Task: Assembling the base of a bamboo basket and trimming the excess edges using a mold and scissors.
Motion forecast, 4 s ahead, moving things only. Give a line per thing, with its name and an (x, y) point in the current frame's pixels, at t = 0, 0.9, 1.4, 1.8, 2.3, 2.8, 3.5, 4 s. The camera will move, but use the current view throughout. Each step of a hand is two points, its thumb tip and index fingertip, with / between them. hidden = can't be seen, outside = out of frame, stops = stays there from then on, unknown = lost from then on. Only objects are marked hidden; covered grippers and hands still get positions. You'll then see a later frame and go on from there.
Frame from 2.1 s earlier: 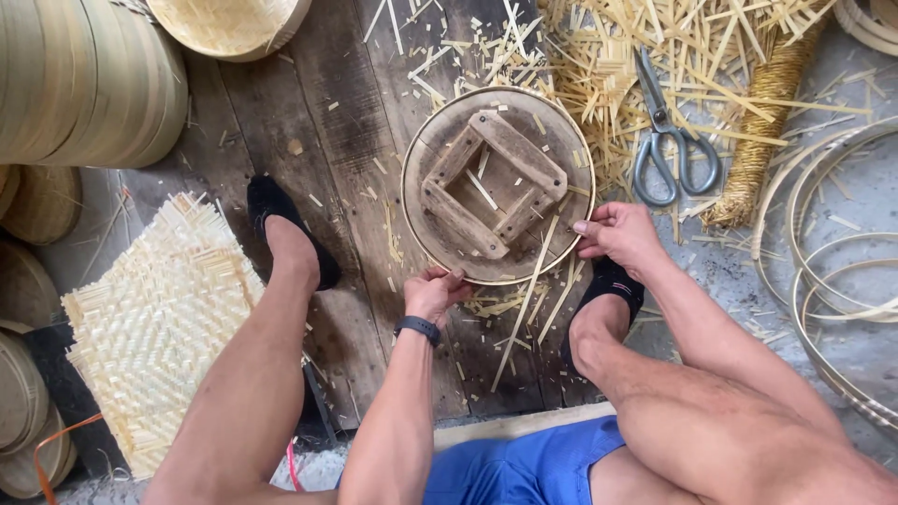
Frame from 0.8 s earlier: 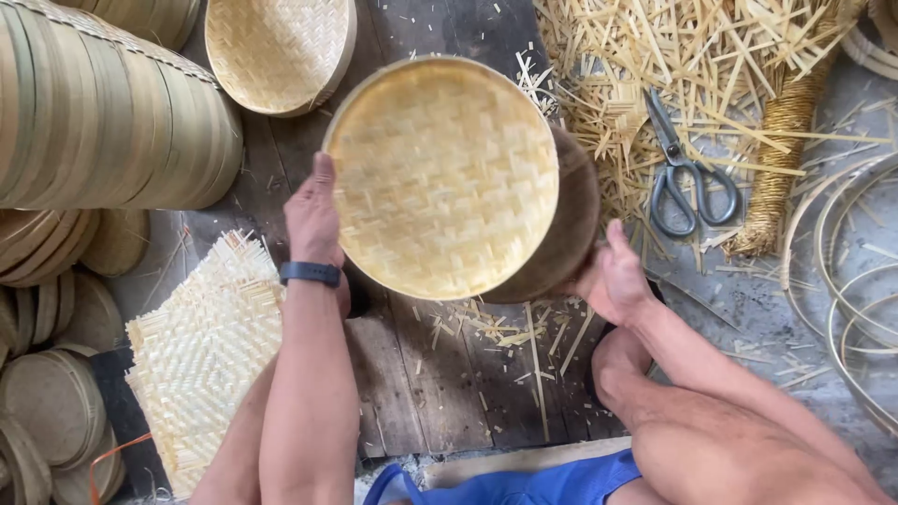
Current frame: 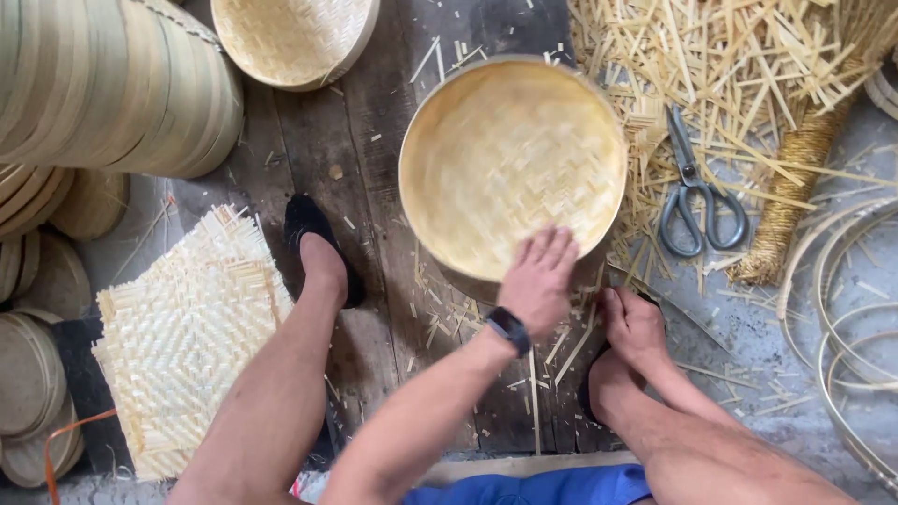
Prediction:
round woven bamboo basket base: (512, 168) (305, 20) (326, 52) stops
square woven bamboo mat: (189, 344) (189, 344) (189, 344) (189, 367) (114, 349) (496, 197) (530, 216) (595, 240)
left hand: (559, 273)/(575, 232) (333, 86)/(346, 62) (305, 275)/(254, 237) (267, 325)/(269, 332) (54, 381)/(57, 380) (333, 193)/(335, 193) (442, 238)/(427, 232) (567, 331)/(564, 323)
right hand: (607, 292)/(602, 299) (618, 327)/(613, 322) (613, 319)/(611, 317) (603, 321)/(602, 318) (606, 317)/(608, 314) (692, 247)/(670, 207) (554, 268)/(558, 221) (540, 282)/(536, 236)

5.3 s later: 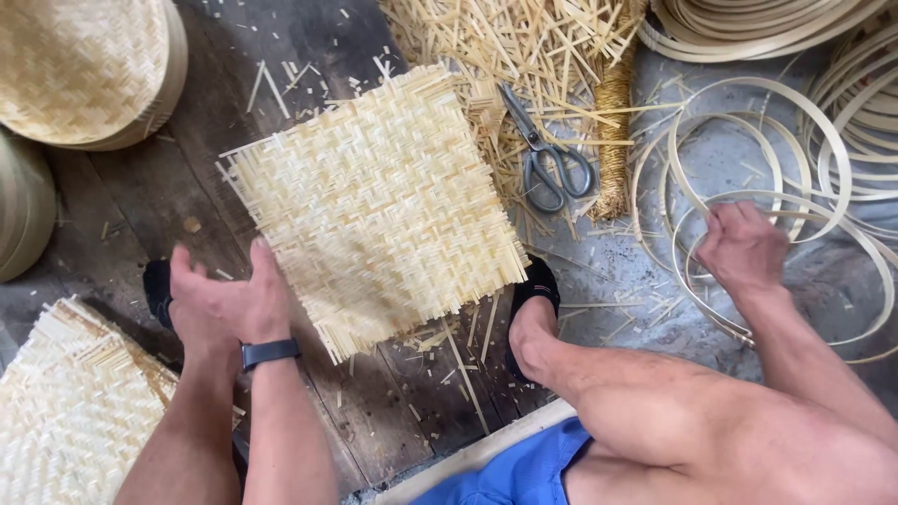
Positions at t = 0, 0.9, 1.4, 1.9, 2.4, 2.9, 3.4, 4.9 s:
thin bamboo hoop: (759, 161) (529, 353) (526, 322) (419, 261) (371, 218) (337, 193) (349, 191) (389, 205)
left hand: (261, 248)/(172, 255) (255, 294)/(380, 352) (269, 276)/(385, 314) (183, 260)/(223, 309) (168, 266)/(211, 289) (164, 289)/(199, 273) (209, 284)/(234, 268) (308, 269)/(299, 263)
right hand: (713, 219)/(714, 218) (362, 334)/(415, 289) (351, 307)/(401, 250) (473, 103)/(470, 108) (491, 79)/(492, 150) (481, 105)/(442, 137) (477, 105)/(455, 140) (469, 169)/(474, 163)

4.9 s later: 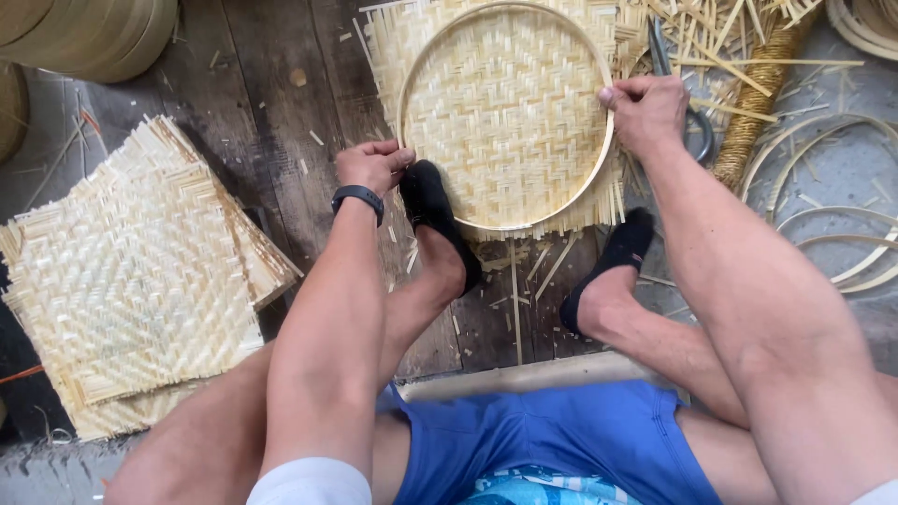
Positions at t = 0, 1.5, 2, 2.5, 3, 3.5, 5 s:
thin bamboo hoop: (505, 115) (506, 132) (501, 137) (508, 135) (507, 148) (490, 120) hidden
left hand: (408, 153)/(399, 145) (499, 7)/outside outside/(483, 27) outside/(496, 26) (421, 58)/(427, 83) (335, 125)/(344, 136) (319, 20)/(304, 36)
right hand: (606, 99)/(613, 95) (463, 200)/(466, 154) (523, 4)/(525, 18) (577, 20)/(577, 74) (584, 30)/(591, 87) outside (624, 120)/(610, 123)

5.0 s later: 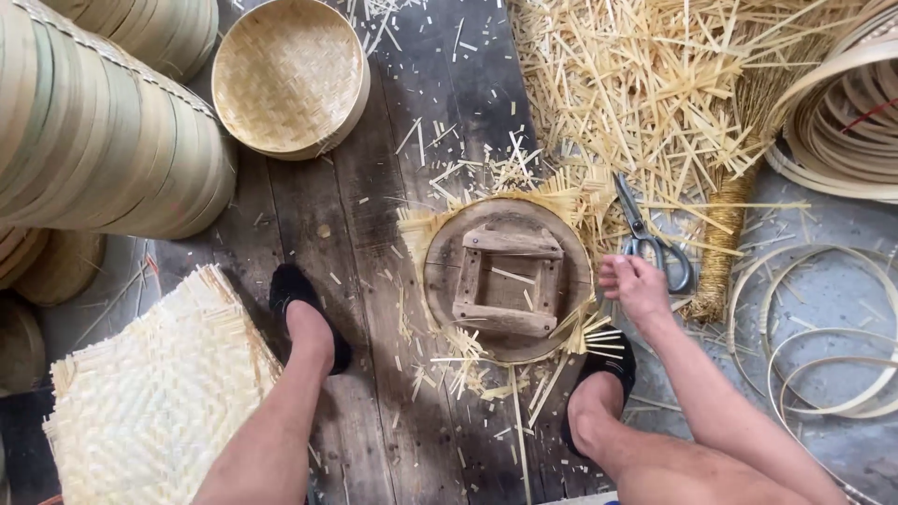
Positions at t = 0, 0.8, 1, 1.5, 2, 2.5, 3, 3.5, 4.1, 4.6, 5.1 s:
round wooden mold: (507, 279) (507, 279) (507, 279) (507, 279) (507, 279) (507, 279) (524, 260) (529, 265) (530, 274) (523, 272) (517, 275)
square woven bamboo mat: (507, 279) (507, 279) (507, 279) (507, 279) (507, 279) (507, 279) (523, 262) (528, 265) (529, 275) (522, 272) (516, 276)
grey metal scissors: (644, 236) (644, 236) (644, 236) (644, 236) (639, 203) (704, 258) (635, 262) (652, 254) (613, 236) (612, 229) (613, 240)
left hand: (348, 220)/(338, 222) (359, 273)/(335, 267) (369, 286)/(342, 280) (343, 306)/(307, 301) (366, 296)/(324, 285) (395, 254)/(335, 233) (592, 294)/(500, 255) (569, 321)/(523, 254) (550, 343)/(534, 263) (575, 287)/(522, 238) (561, 316)/(539, 245)
right hand: (617, 258)/(605, 257) (615, 276)/(607, 281) (634, 266)/(624, 271) (662, 249)/(660, 250) (645, 256)/(662, 235) (680, 277)/(710, 285) (637, 279)/(656, 278) (658, 268)/(675, 269) (613, 259)/(637, 250) (623, 259)/(627, 251) (619, 247)/(640, 248)

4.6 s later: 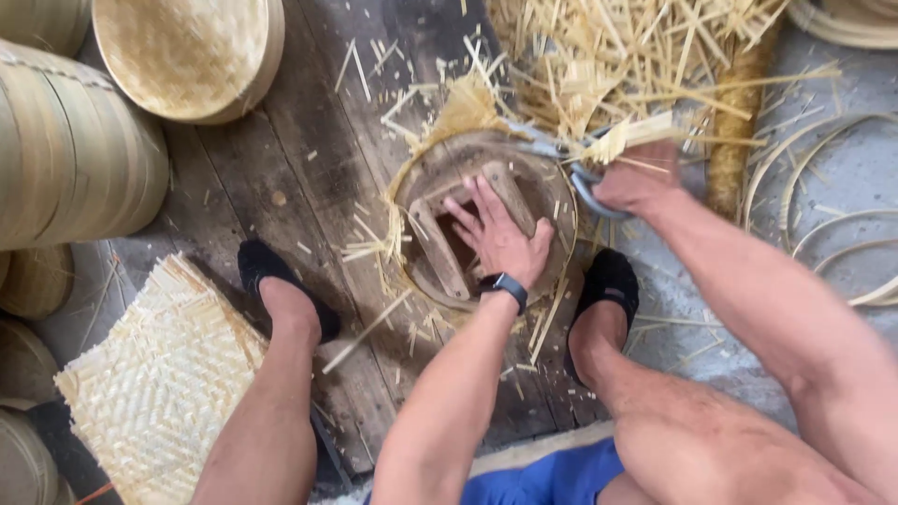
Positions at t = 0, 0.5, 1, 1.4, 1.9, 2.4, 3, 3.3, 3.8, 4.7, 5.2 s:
round wooden mold: (484, 220) (478, 225) (479, 231) (477, 232) (480, 231) (480, 236) (473, 241) (471, 243) (470, 241) stops
square woven bamboo mat: (484, 220) (478, 225) (479, 231) (477, 232) (480, 231) (480, 236) (473, 241) (471, 243) (470, 241) stops
grey metal scissors: (568, 157) (574, 169) (591, 169) (565, 165) (558, 160) (551, 158) (564, 176) (567, 173) (576, 182) (579, 186) (560, 168)
left hand: (544, 228)/(473, 183) (533, 262)/(493, 189) (511, 288)/(512, 208) (541, 223)/(465, 200) (542, 259)/(484, 201) (525, 289)/(494, 212) (493, 308)/(497, 232) (536, 225)/(453, 200) (531, 255)/(475, 190) (508, 278)/(491, 201) (498, 287)/(514, 220)
right hand: (605, 182)/(612, 171) (601, 168)/(626, 166) (623, 180)/(634, 167) (579, 190)/(616, 161) (579, 178)/(608, 157) (582, 172)/(606, 148) (594, 190)/(603, 169) (578, 192)/(600, 152) (584, 185)/(608, 165) (590, 204)/(622, 169) (571, 189)/(605, 153)

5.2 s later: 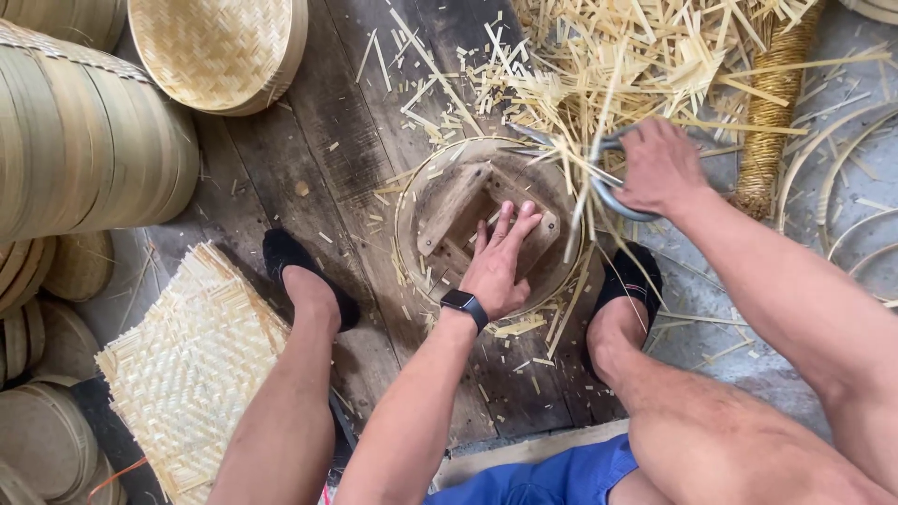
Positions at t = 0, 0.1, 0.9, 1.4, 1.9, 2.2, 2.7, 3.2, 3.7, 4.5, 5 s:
round wooden mold: (490, 229) (489, 229) (485, 216) (479, 218) (508, 210) (509, 213) (509, 213) (506, 224) (513, 199) (512, 195) (536, 172)
square woven bamboo mat: (490, 229) (489, 229) (485, 216) (479, 218) (508, 210) (509, 213) (509, 213) (506, 224) (513, 199) (512, 195) (502, 136)
thin bamboo hoop: hidden hidden (485, 216) (479, 218) (508, 210) (509, 213) (509, 213) (506, 224) (513, 199) (512, 195) (512, 146)
grey metal scissors: (586, 160) (565, 152) (703, 198) (675, 85) (679, 161) stops
left hand: (518, 283)/(536, 216) (518, 284)/(536, 217) (538, 244)/(514, 185) (520, 253)/(498, 203) (535, 105)/(522, 98) (566, 121)/(541, 113) (448, 145)/(440, 155) (418, 206)/(411, 211) (426, 235)/(423, 242) (439, 240)/(434, 255) (497, 227)/(443, 185)
right hand: (597, 183)/(635, 145) (583, 173)/(620, 142) (709, 220)/(736, 204) (664, 92)/(701, 109) (602, 187)/(607, 178) (596, 191)/(600, 196) (593, 239)/(594, 238) (588, 245)/(591, 242) (600, 217)/(604, 205) (574, 203)/(584, 177) (530, 171)/(504, 160)

